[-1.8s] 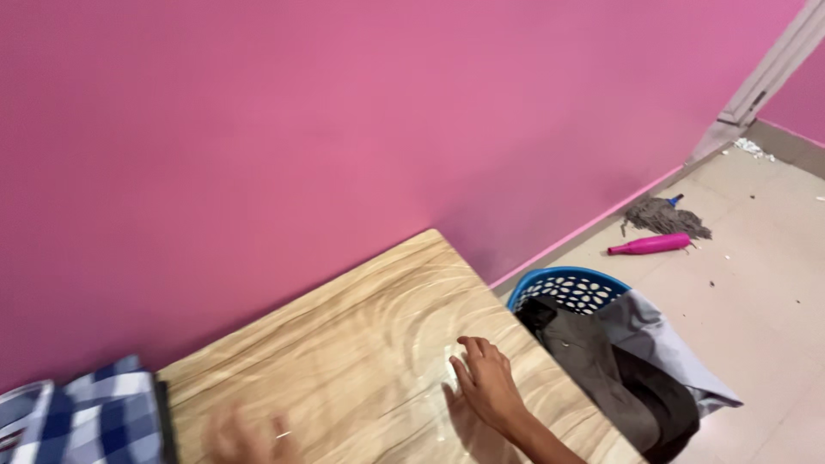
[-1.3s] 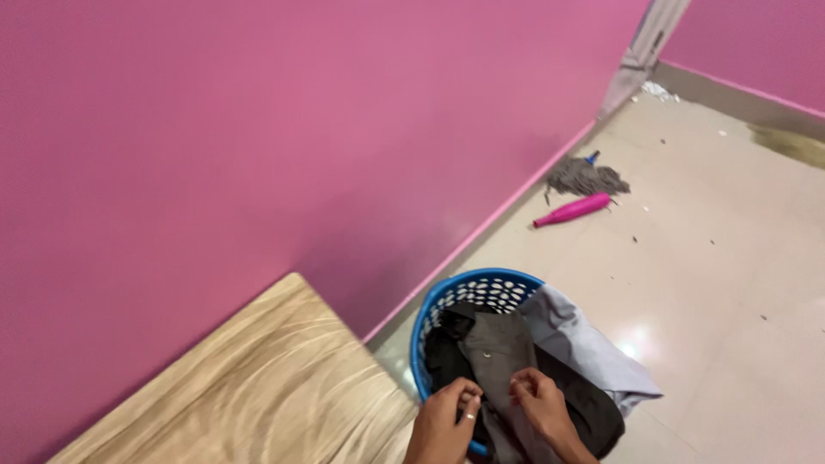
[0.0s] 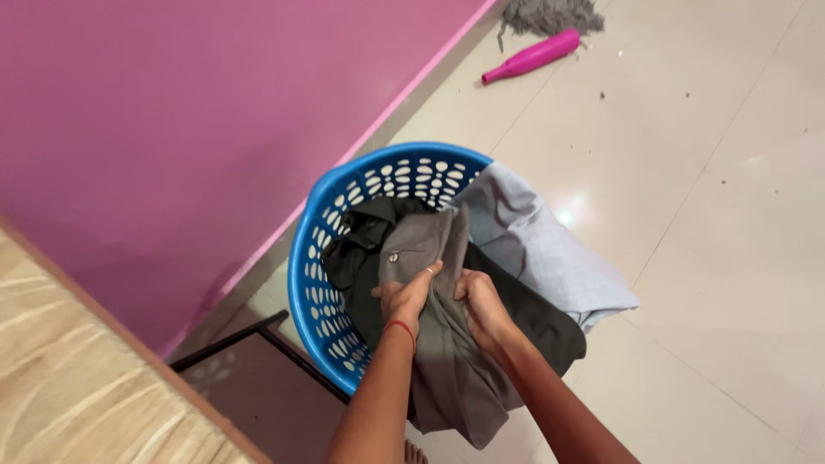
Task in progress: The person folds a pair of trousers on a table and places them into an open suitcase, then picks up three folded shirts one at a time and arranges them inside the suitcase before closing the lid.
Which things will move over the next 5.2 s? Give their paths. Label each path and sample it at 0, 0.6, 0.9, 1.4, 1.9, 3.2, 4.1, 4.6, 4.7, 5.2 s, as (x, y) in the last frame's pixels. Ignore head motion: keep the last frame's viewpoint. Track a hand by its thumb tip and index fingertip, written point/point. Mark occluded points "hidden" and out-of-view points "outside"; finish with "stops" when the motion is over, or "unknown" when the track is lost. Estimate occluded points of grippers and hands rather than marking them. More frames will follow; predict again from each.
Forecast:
grey-brown trousers: (445, 329) (502, 318) (452, 431) hidden hidden outside outside outside outside hidden
left hand: (441, 264)/(371, 294) (509, 403)/(395, 340) outside unknown
right hand: (453, 287)/(443, 282) (530, 356)/(508, 357) outside unknown

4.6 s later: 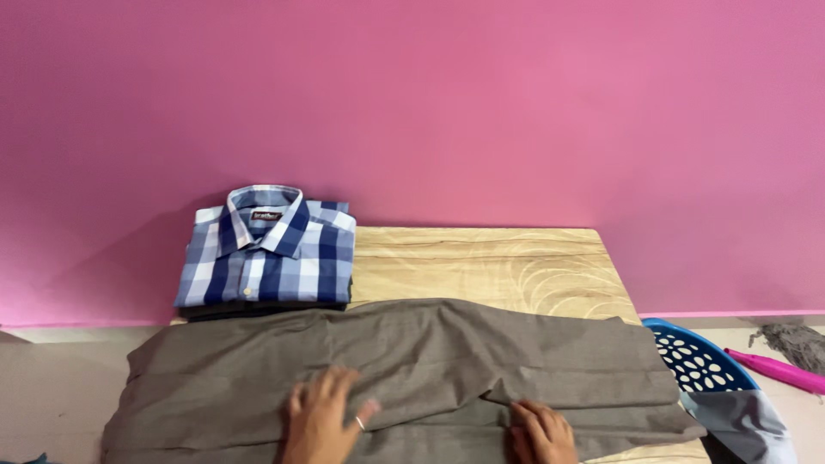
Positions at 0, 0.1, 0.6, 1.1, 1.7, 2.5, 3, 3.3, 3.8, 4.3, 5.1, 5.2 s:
grey-brown trousers: (406, 384) (411, 385) (418, 384) (399, 369) (404, 371) (386, 401) (382, 411) (393, 413) (399, 410) (404, 402) (402, 387) (400, 386)
left hand: (361, 392)/(342, 364) (384, 428)/(369, 394) (336, 278)/(320, 268) (435, 440)/(436, 426) (445, 459)/(444, 411) outside outside/(425, 430) outside/(364, 442) (389, 462)/(396, 427) (424, 445)/(415, 414) (403, 402)/(373, 339) (405, 403)/(386, 342)
right hand: (515, 428)/(516, 403) (526, 430)/(529, 404) (562, 367)/(566, 362) (536, 278)/(542, 258) (568, 387)/(569, 370) (669, 449)/(662, 430) (588, 449)/(583, 412) (499, 453)/(512, 403) outside/(552, 417) (584, 427)/(596, 408) (662, 292)/(657, 279) (658, 313)/(661, 294)

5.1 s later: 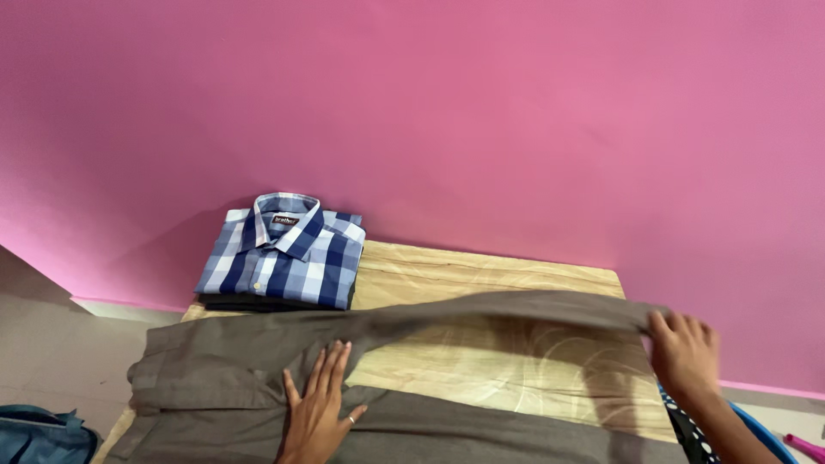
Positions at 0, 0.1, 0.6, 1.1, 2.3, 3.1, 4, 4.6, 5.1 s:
grey-brown trousers: (367, 393) (368, 392) (376, 389) (365, 402) (326, 357) (383, 364) (387, 365) (373, 375) (369, 382)
left hand: (364, 408)/(342, 341) (365, 408)/(353, 345) (334, 366)/(322, 342) (298, 417)/(284, 379) (191, 296)/(179, 289) (242, 316)/(237, 310) (357, 346)/(327, 310) (346, 406)/(347, 367) (309, 397)/(326, 359)
right hand: (657, 336)/(653, 322) (656, 360)/(662, 340) (480, 370)/(474, 336) (452, 385)/(458, 381) (537, 350)/(552, 344) (603, 324)/(617, 317) (569, 341)/(582, 316) (547, 368)/(545, 352) (582, 352)/(572, 342)

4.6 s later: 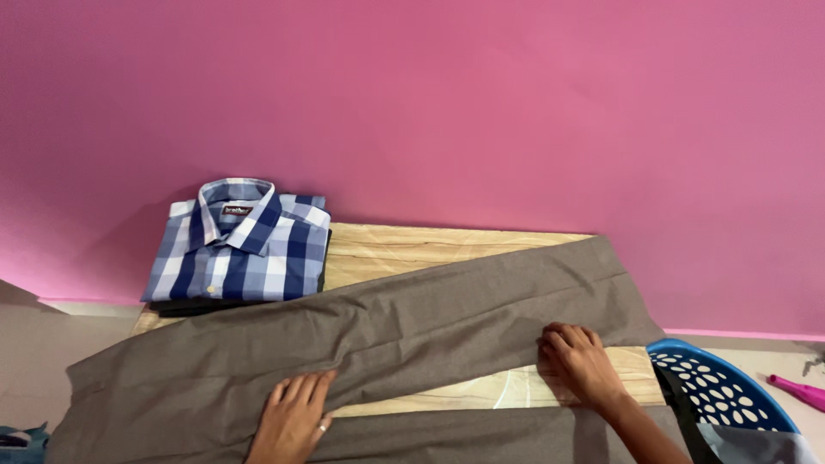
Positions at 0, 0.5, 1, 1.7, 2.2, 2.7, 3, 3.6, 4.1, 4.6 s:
grey-brown trousers: (361, 376) (357, 386) (360, 397) (375, 399) (379, 377) (380, 372) (383, 371) (373, 395) (349, 403) (329, 420)
left hand: (335, 413)/(332, 372) (291, 411)/(306, 368) (285, 421)/(304, 389) (306, 415)/(306, 411) (361, 348)/(339, 314) (361, 341)/(339, 309) (360, 341)/(336, 309) (298, 445)/(259, 410) (279, 449)/(240, 410) (242, 459)/(201, 410)
right hand: (547, 351)/(544, 334) (583, 331)/(572, 321) (596, 343)/(583, 312) (589, 396)/(579, 344) (522, 337)/(530, 299) (518, 321)/(526, 285) (520, 321)/(526, 285) (454, 423)/(461, 385) (446, 411)/(447, 377) (438, 435)/(450, 392)

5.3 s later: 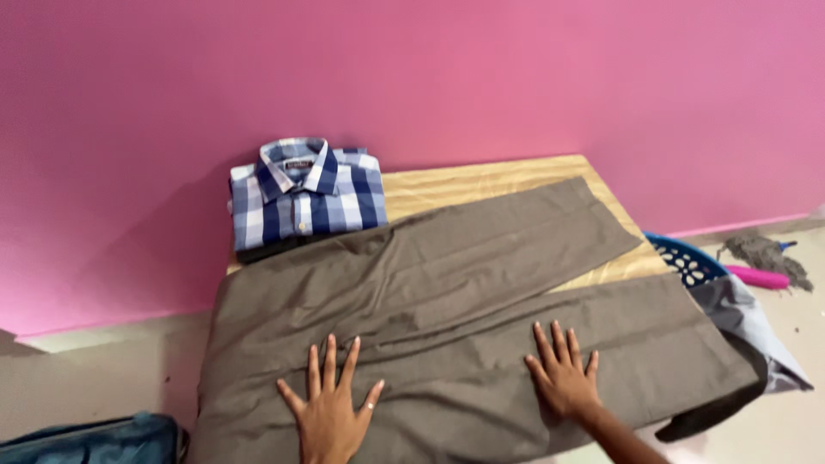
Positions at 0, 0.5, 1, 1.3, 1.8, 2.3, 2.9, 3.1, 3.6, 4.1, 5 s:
grey-brown trousers: (432, 342) (435, 346) (433, 338) (437, 336) (448, 344) (453, 343) (455, 336) (452, 334) (433, 322) (434, 324) (409, 297)
left hand: (379, 387)/(355, 339) (381, 382)/(355, 335) (361, 359)/(344, 325) (336, 397)/(320, 367) (354, 435)/(330, 375) outside/(340, 439) (328, 445)/(327, 416) outside/(369, 391) (337, 394)/(353, 367) (299, 433)/(305, 404) (256, 273)/(254, 273)
right hand: (530, 363)/(540, 327) (521, 360)/(537, 320) (519, 332)/(526, 306) (425, 398)/(421, 359) (424, 398)/(421, 351) (430, 403)/(426, 355) (465, 437)/(444, 396) (472, 406)/(457, 385) (511, 370)/(501, 351) (553, 357)/(549, 340) (596, 234)/(607, 224)

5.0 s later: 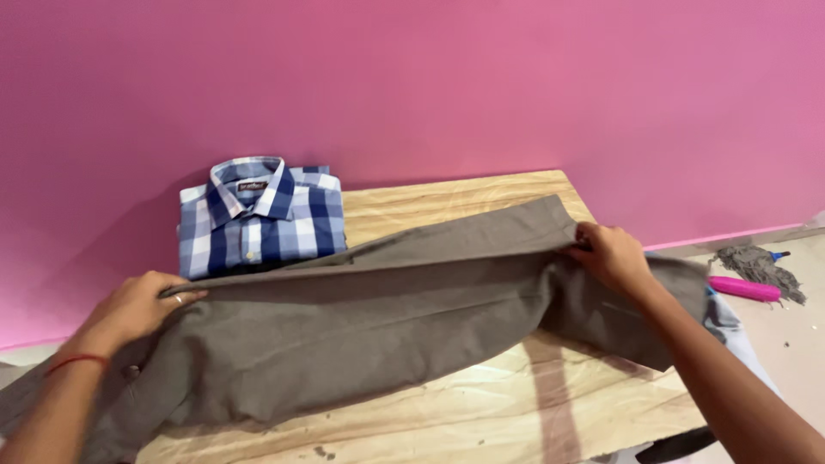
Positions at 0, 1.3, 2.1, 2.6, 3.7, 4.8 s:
grey-brown trousers: (361, 322) (427, 323) (438, 330) (450, 323) (428, 317) (421, 321)
left hand: (193, 296)/(194, 295) (412, 353)/(391, 318) (416, 315)/(402, 287) (391, 291)/(376, 290) (350, 269)/(341, 267) (365, 267)/(357, 264)
right hand: (567, 252)/(580, 241) (528, 319)/(534, 283) (570, 299)/(564, 268) (595, 275)/(586, 263) (594, 234)/(601, 228) (588, 251)/(600, 253)

